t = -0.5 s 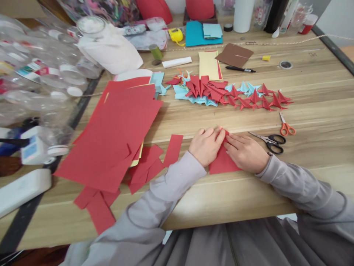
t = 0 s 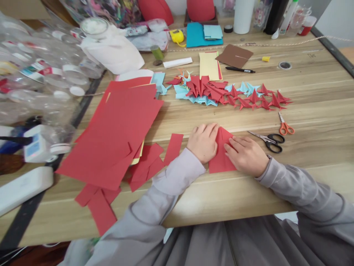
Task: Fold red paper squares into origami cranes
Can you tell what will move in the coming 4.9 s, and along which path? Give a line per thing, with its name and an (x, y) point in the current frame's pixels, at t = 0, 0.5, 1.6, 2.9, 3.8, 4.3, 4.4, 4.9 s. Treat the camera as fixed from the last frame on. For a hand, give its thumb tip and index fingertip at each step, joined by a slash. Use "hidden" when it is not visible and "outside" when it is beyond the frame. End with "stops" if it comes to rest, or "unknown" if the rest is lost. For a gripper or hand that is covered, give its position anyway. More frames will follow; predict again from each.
red paper square being folded: (223, 152) (226, 152) (233, 163) (234, 163) (225, 165) (226, 155) (226, 156) (232, 171)
left hand: (216, 139)/(219, 126) (217, 138)/(215, 137) (225, 139)/(226, 144) (227, 141)/(226, 145) (220, 138)/(217, 141) (219, 134)/(219, 137) (218, 135)/(218, 139) (229, 146)/(225, 155)
right hand: (228, 153)/(224, 146) (231, 143)/(226, 138) (229, 141)/(228, 142) (228, 142)/(228, 144) (234, 142)/(237, 146) (230, 137)/(235, 143) (230, 137)/(236, 143) (225, 141)/(233, 146)

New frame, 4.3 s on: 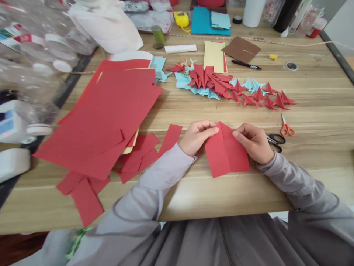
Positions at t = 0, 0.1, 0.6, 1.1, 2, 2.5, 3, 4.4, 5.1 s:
red paper square being folded: (227, 151) (226, 153) (231, 168) (231, 154) (210, 171) (221, 158) (229, 142) (229, 150) (225, 150)
left hand: (221, 130)/(220, 133) (220, 130)/(219, 135) (230, 143)/(225, 151) (217, 135)/(217, 140) (222, 144)/(217, 148) (225, 136)/(222, 141) (219, 128)/(216, 133) (221, 140)/(226, 135) (221, 140)/(225, 136)
right hand: (233, 134)/(236, 141) (233, 134)/(237, 140) (227, 137)/(235, 143) (239, 123)/(244, 131) (236, 140)/(239, 142) (235, 132)/(236, 137) (235, 132)/(236, 134) (235, 134)/(235, 134) (229, 145)/(225, 136)

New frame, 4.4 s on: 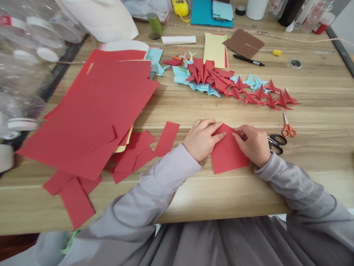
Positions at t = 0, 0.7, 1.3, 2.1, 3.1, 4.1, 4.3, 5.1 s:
right hand: (235, 134)/(235, 134) (229, 145)/(224, 136) (228, 148)/(222, 135) (232, 146)/(225, 138) (231, 148)/(224, 141) stops

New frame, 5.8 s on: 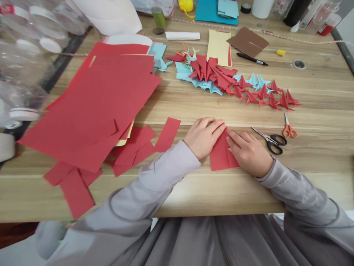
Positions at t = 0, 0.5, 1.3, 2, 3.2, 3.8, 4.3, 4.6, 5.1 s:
left hand: (220, 134)/(226, 127) (219, 135)/(226, 127) (225, 140)/(227, 127) (227, 141)/(228, 127) (226, 137)/(227, 130) (226, 134)/(225, 132) stops
right hand: (231, 148)/(226, 139) (230, 148)/(226, 139) (229, 148)/(226, 141) (230, 159)/(230, 146) (225, 144)/(226, 130) (223, 124)/(222, 118) (224, 129)/(222, 122) (226, 132)/(224, 123) (245, 161)/(241, 158)

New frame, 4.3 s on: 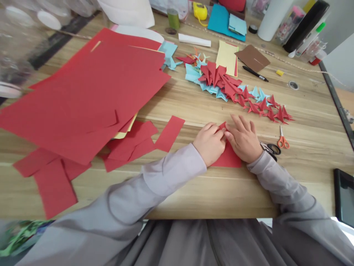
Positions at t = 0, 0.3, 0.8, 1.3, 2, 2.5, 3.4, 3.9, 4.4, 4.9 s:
left hand: (227, 139)/(225, 138) (226, 140)/(226, 137) (226, 140)/(226, 138) (226, 141)/(226, 138) (214, 133)/(212, 134) (217, 135)/(215, 133) (222, 141)/(223, 138) (222, 142)/(227, 137) (225, 137)/(226, 133) (227, 144)/(231, 133)
right hand: (226, 134)/(224, 127) (228, 137)/(225, 129) (244, 166)/(239, 163) (229, 134)/(221, 130) (228, 137)/(220, 134) (228, 137)/(221, 132) (228, 138)/(221, 134) (228, 137)/(222, 129) (228, 138)/(224, 125) (227, 138)/(224, 124)

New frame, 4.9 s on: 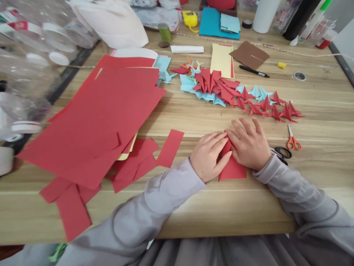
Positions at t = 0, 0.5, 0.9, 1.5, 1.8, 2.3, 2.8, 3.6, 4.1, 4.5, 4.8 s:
red paper square being folded: (231, 160) (229, 160) (229, 160) (229, 160) (229, 160) (229, 160) (229, 160) (224, 160) stops
left hand: (229, 153)/(232, 140) (225, 152)/(230, 147) (223, 151)/(227, 147) (224, 152)/(228, 147) (223, 152)/(228, 147) (224, 152)/(229, 147) (225, 151)/(228, 144) (222, 151)/(227, 144) (221, 149)/(225, 141) (218, 146)/(224, 138) (218, 146)/(224, 139)

